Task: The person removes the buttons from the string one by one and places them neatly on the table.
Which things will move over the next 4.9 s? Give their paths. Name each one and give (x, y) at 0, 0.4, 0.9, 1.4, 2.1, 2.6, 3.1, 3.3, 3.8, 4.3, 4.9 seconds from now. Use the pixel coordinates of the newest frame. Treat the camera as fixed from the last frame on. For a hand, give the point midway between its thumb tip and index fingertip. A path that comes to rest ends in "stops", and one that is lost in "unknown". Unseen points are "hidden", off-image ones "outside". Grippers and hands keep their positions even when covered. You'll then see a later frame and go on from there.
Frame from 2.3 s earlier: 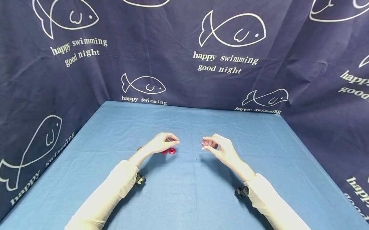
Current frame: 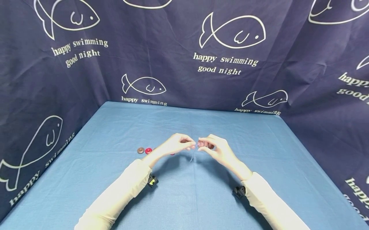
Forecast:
translucent pink button: (201, 144) (200, 145) (199, 144) (199, 144) (199, 144) (197, 143) (194, 143) (194, 143) stops
thin white string: (193, 154) (195, 155) (196, 155) (196, 155) (193, 153) (192, 152) (187, 150) (188, 149) (189, 146) (192, 144) (193, 143)

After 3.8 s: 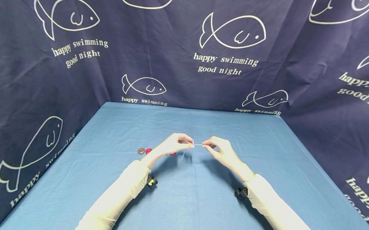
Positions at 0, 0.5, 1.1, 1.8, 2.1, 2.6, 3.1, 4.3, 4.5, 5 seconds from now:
translucent pink button: (193, 142) (192, 143) (192, 142) (189, 142) (189, 142) (188, 143) (187, 142) (182, 142) stops
thin white string: (189, 146) (192, 144) (193, 144) (195, 144) stops
left hand: (197, 145) (196, 145) (195, 144) (193, 144) (192, 144) (191, 144) (190, 144) (186, 144) stops
right hand: (207, 146) (208, 146) (210, 145) (212, 145) (212, 145) (214, 144) stops

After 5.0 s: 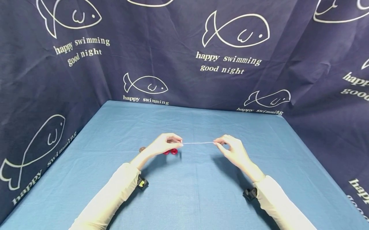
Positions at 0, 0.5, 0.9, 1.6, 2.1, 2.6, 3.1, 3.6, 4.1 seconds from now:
translucent pink button: (182, 142) (180, 141) (177, 141) (170, 141) (166, 140) (159, 140) (152, 141) (146, 141) (141, 143)
thin white string: (198, 142) (211, 154) (212, 153) (214, 153) (214, 152) (214, 152) (216, 153) stops
left hand: (185, 143) (184, 143) (181, 143) (174, 143) (169, 142) (163, 141) (155, 142) (149, 142) (144, 143)
right hand: (218, 144) (220, 144) (222, 144) (225, 145) (226, 145) (228, 146) (230, 146) stops

